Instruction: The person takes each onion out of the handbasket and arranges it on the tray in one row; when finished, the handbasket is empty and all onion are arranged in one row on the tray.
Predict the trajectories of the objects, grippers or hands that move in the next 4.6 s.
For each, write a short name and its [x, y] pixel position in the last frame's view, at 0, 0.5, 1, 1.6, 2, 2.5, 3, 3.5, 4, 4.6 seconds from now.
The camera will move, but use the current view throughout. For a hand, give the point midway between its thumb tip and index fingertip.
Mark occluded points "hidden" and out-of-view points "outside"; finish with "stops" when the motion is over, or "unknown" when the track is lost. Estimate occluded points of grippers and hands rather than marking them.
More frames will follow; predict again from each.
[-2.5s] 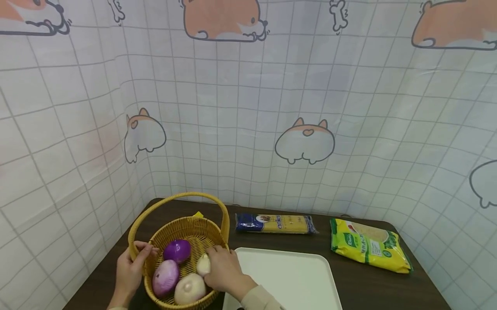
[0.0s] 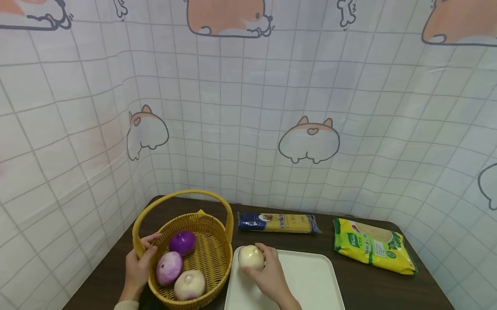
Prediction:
small white onion: [251, 259] [243, 267] stops
right hand: [248, 251] [240, 260] [241, 261] [242, 260] [246, 252] [221, 256] [193, 271] [184, 276] [183, 278] [188, 267]

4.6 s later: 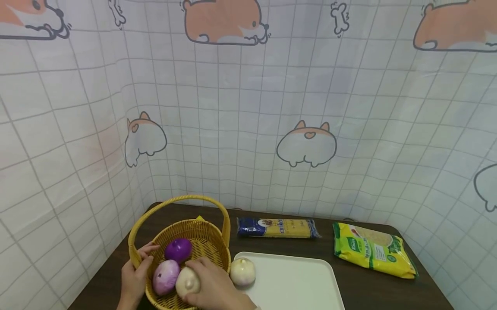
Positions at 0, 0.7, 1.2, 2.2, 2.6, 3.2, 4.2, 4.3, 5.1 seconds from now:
white onion with purple patch: [189, 283] [222, 264] [240, 264] [279, 254] [279, 265] [272, 272] stops
right hand: [187, 274] [218, 257] [236, 254] [273, 243] [275, 252] [269, 259] [271, 269] stops

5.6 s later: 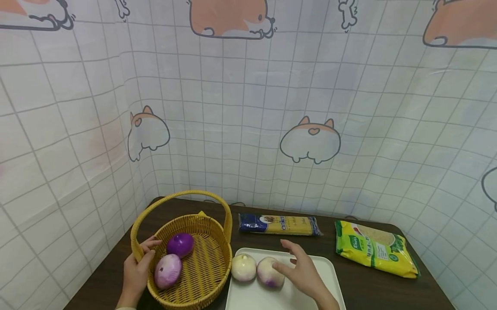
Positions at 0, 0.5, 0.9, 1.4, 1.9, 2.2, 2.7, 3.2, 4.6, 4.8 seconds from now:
purple onion with pale underside: [168, 271] [168, 271] [168, 271] [168, 271] [168, 271] [168, 271] [168, 272] [170, 283] [183, 270] [189, 268]
right hand: [275, 247] [249, 252] [223, 264] [199, 266] [181, 268] [178, 266] [172, 269] [173, 276] [183, 266] [186, 263]

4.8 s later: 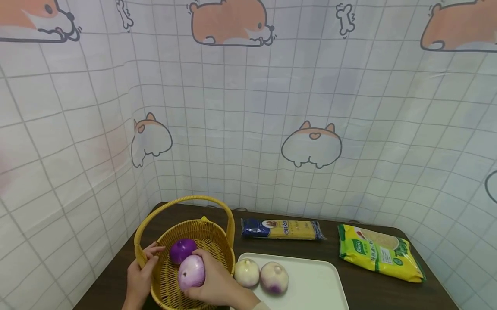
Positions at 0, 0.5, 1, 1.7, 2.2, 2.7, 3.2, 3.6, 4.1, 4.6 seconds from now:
purple onion with pale underside: [193, 273] [213, 271] [233, 269] [267, 268] [287, 268] [309, 271] [312, 276] [311, 280] [304, 282] [304, 282]
right hand: [190, 268] [205, 264] [224, 261] [257, 261] [276, 259] [297, 260] [301, 268] [300, 273] stops

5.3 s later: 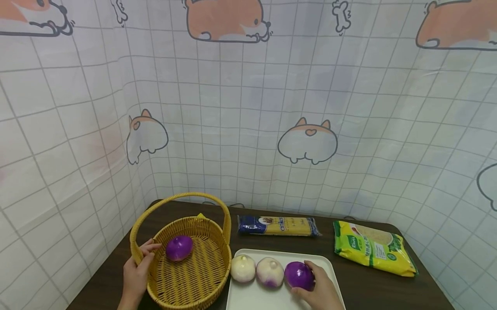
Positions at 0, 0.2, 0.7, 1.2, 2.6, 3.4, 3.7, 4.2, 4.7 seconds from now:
small dark purple onion: [179, 248] [179, 248] [179, 248] [179, 248] [179, 248] [180, 248] [180, 247] [174, 251] [169, 262]
right hand: [296, 270] [296, 270] [296, 270] [298, 257] [191, 252] [187, 240] [186, 240] [176, 246] [171, 254]

